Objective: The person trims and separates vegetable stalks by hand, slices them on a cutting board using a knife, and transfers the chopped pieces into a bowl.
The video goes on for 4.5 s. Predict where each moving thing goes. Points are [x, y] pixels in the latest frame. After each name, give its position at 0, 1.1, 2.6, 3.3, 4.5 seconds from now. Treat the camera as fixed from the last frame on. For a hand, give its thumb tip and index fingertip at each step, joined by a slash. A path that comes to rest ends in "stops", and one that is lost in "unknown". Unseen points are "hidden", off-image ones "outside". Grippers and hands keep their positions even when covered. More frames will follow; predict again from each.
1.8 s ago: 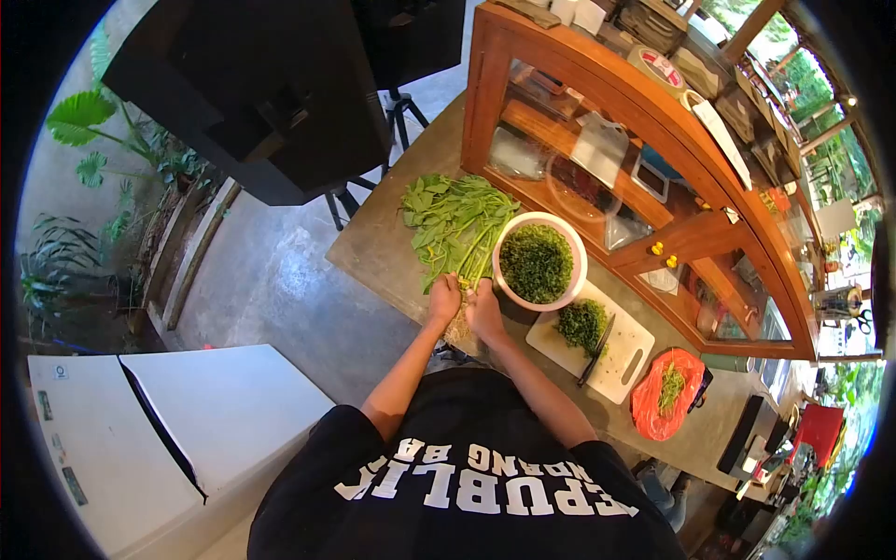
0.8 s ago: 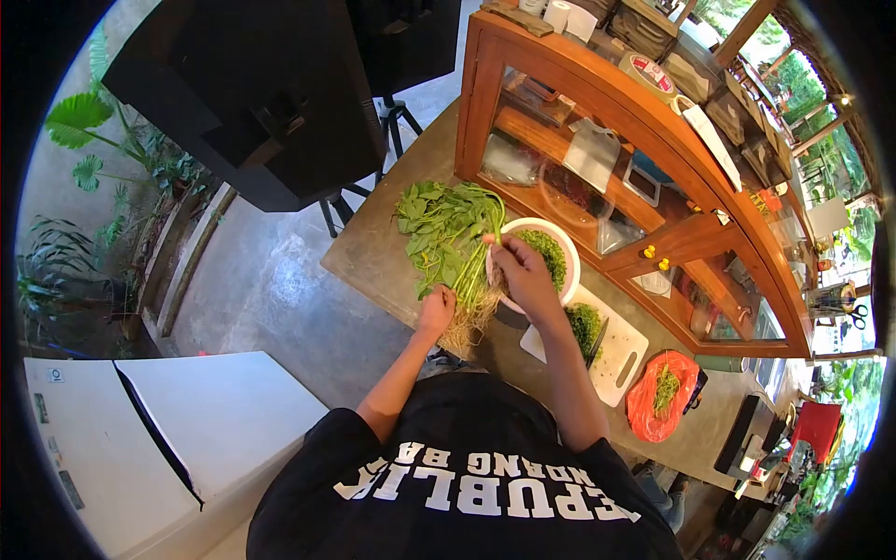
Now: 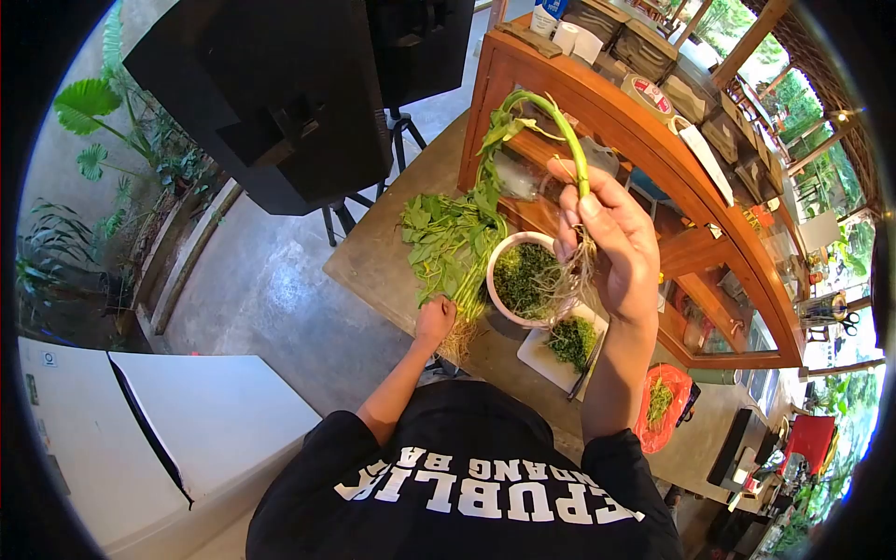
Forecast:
long leafy water spinach stalk: [529, 98] [640, 190] [631, 359] [630, 347] [585, 356]
black-handled kitchen knife: [584, 372] [584, 372] [584, 372] [584, 372] [592, 407]
stalk root end: [578, 269] [679, 366] [688, 384] [693, 353] [636, 349]
left hand: [453, 299]/[446, 304] [465, 296]/[463, 300] [670, 371]/[672, 363] [654, 350]/[655, 345] [602, 357]/[602, 352]
right hand: [586, 194]/[553, 166] [710, 346]/[688, 312] [686, 362]/[678, 343] [590, 377]/[591, 389] [592, 433]/[601, 423]

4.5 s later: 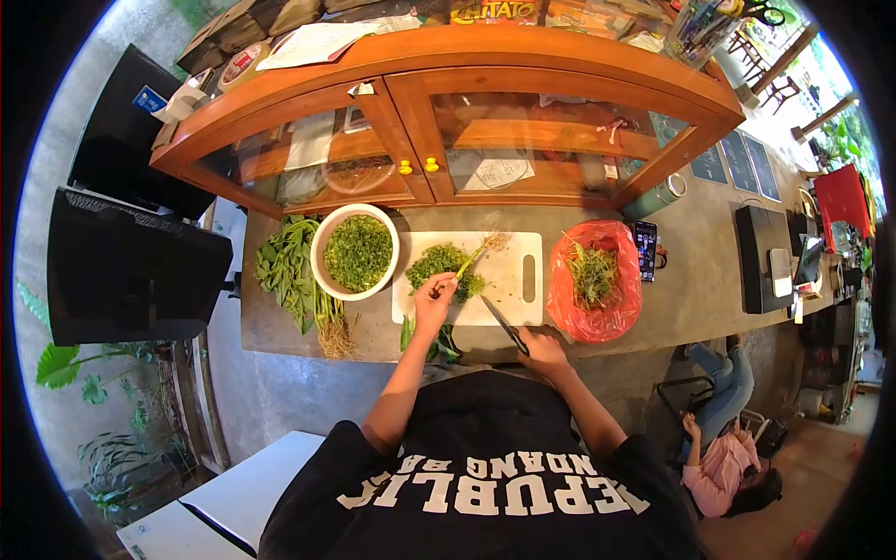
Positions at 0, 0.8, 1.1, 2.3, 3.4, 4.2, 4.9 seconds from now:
long leafy water spinach stalk: [448, 284] [454, 288] [457, 291] [457, 292] [459, 297] [446, 302] [445, 302]
black-handled kitchen knife: [505, 325] [520, 306] [522, 304] [515, 301] [515, 303] [493, 286] [495, 291]
stalk root end: [494, 242] [500, 247] [504, 249] [511, 257] [511, 261] [509, 264] [504, 266]
left hand: [454, 278]/[455, 271] [459, 280]/[461, 275] [464, 279]/[468, 274] [478, 280]/[476, 281] [485, 281]/[482, 284] [460, 284]/[469, 285] [461, 284]/[469, 284]
right hand: [520, 352]/[527, 336] [520, 339]/[530, 321] [522, 336]/[533, 319] [522, 324]/[517, 295] [523, 323]/[509, 293] [495, 299]/[505, 298] [500, 270]/[504, 263]

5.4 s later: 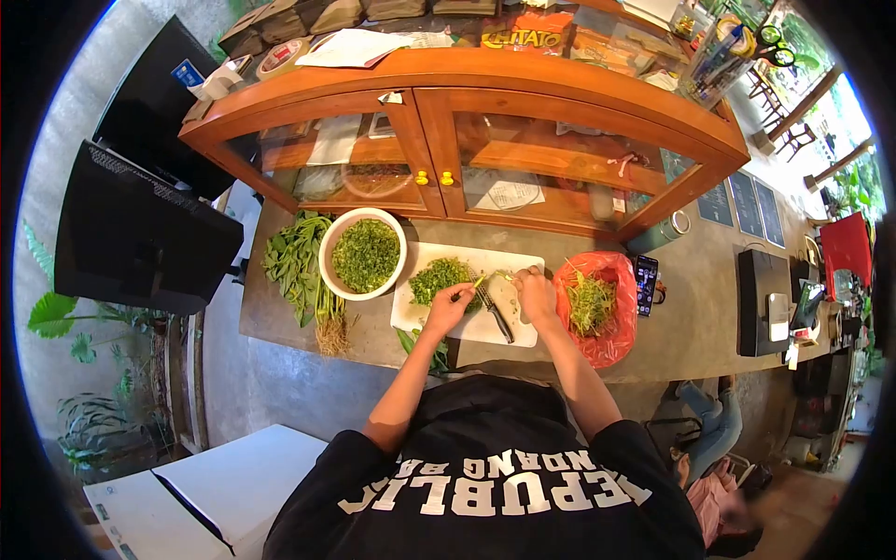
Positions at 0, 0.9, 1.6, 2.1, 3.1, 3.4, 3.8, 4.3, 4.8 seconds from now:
long leafy water spinach stalk: [448, 305] [459, 301] [460, 295] [470, 297] [461, 300] [444, 297] [444, 298] [454, 292] [466, 277]
left hand: [473, 288]/[473, 285] [476, 285]/[476, 275] [466, 273]/[470, 261] [477, 283]/[479, 272] [468, 276]/[472, 267] [452, 280]/[454, 273] [454, 290]/[456, 278] [457, 281]/[465, 266] [470, 266]/[477, 255]
right hand: [517, 281]/[520, 277] [526, 302]/[533, 297] [501, 320]/[507, 306] [490, 284]/[487, 282] [493, 285]/[491, 282] [512, 295]/[513, 292] [494, 297]/[494, 293] [525, 293]/[523, 288] [592, 289]/[594, 286]

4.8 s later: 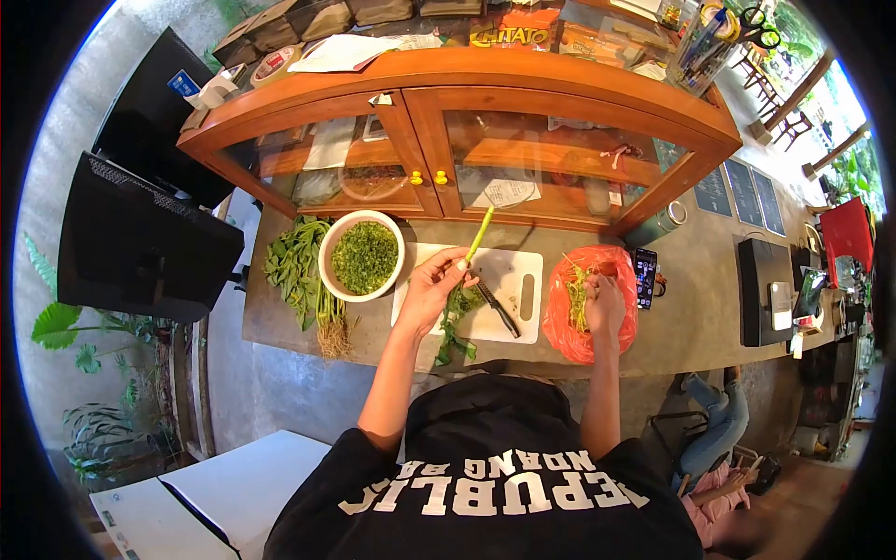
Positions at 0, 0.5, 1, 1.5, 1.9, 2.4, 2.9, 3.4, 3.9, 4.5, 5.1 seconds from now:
long leafy water spinach stalk: [462, 273] [472, 273] [505, 286] [543, 278] [535, 267] [475, 296] [444, 287] [415, 292] [412, 300] [421, 303] [416, 289]
left hand: [465, 262]/[472, 251] [473, 258]/[478, 249] [504, 284]/[507, 281] [550, 270]/[551, 280] [536, 258]/[540, 256] [470, 316]/[476, 307] [445, 299]/[445, 286] [411, 294]/[418, 283] [408, 300]/[417, 289] [418, 301]/[428, 292] [407, 283]/[423, 287]
right hand: [590, 283]/[592, 279] [467, 296]/[473, 287] [517, 292]/[523, 285] [630, 282]/[634, 283] [584, 288]/[565, 301] [491, 272]/[479, 260] [449, 279]/[454, 282] [419, 288]/[433, 269] [415, 301]/[431, 274] [429, 300]/[438, 274] [454, 288]/[456, 278]

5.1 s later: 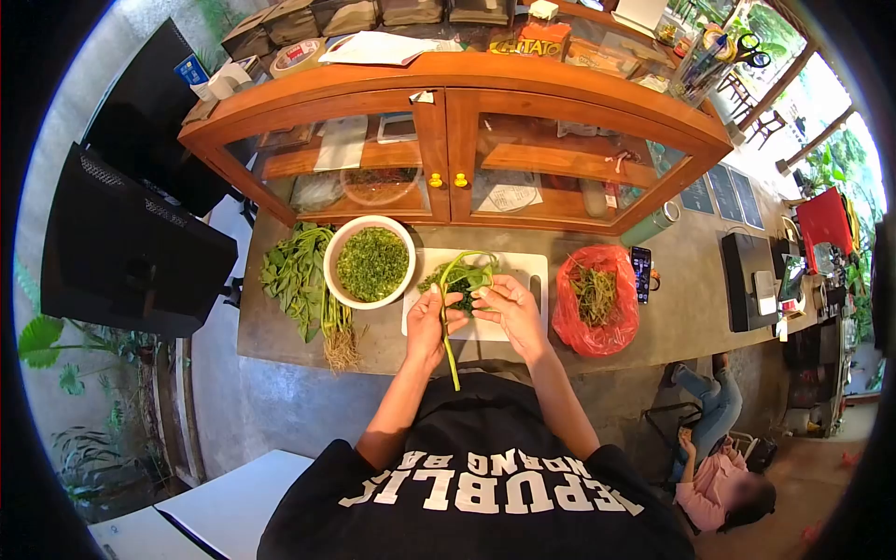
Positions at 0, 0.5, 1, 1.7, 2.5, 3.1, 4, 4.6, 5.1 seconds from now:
long leafy water spinach stalk: [444, 290] [436, 276] [448, 272] [457, 264] [476, 276] [470, 267] [502, 279] [489, 273] [465, 251]
left hand: [433, 285]/[449, 288] [434, 279]/[442, 283] [441, 278]/[449, 284] [450, 274]/[460, 277] [463, 294]/[466, 293] [456, 284]/[461, 284] [491, 293]/[493, 289] [481, 283]/[483, 283] [456, 271]/[462, 266]
right hand: [485, 286]/[484, 277] [474, 290]/[469, 294] [460, 294]/[454, 297] [460, 287]/[457, 292] [464, 300]/[464, 301] [488, 279]/[481, 280] [506, 279]/[500, 279] [487, 286]/[483, 288] [495, 280]/[487, 284]

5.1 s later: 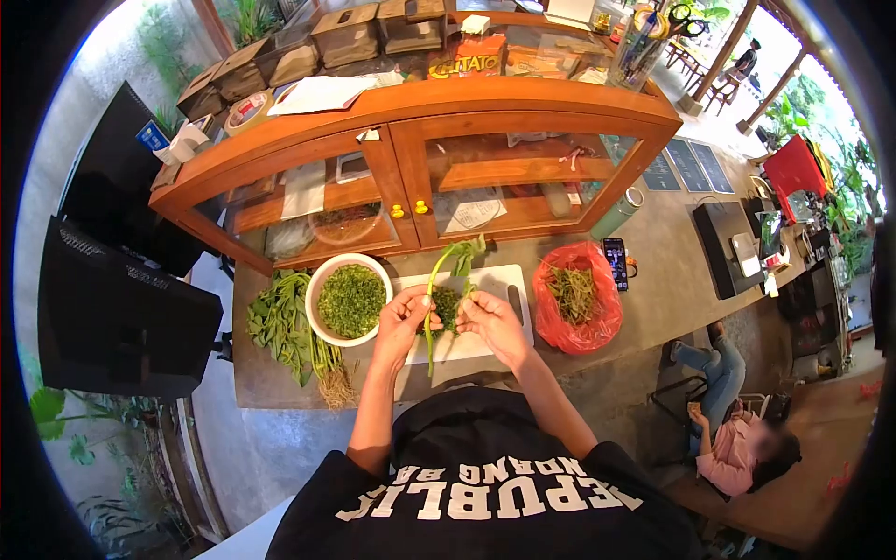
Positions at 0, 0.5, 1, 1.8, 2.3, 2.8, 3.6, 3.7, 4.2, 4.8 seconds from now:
long leafy water spinach stalk: [434, 276] [450, 299] [455, 305] [463, 309] [452, 300] [456, 300] [456, 302] [456, 302] [449, 302] [458, 301]
left hand: [428, 296]/[433, 290] [440, 298]/[446, 299] [447, 307]/[446, 312] [456, 309]/[451, 302] [442, 309]/[440, 307] [452, 314]/[449, 315] [453, 314]/[455, 322] [451, 314]/[455, 322] [438, 311]/[445, 320] [453, 319]/[449, 319]

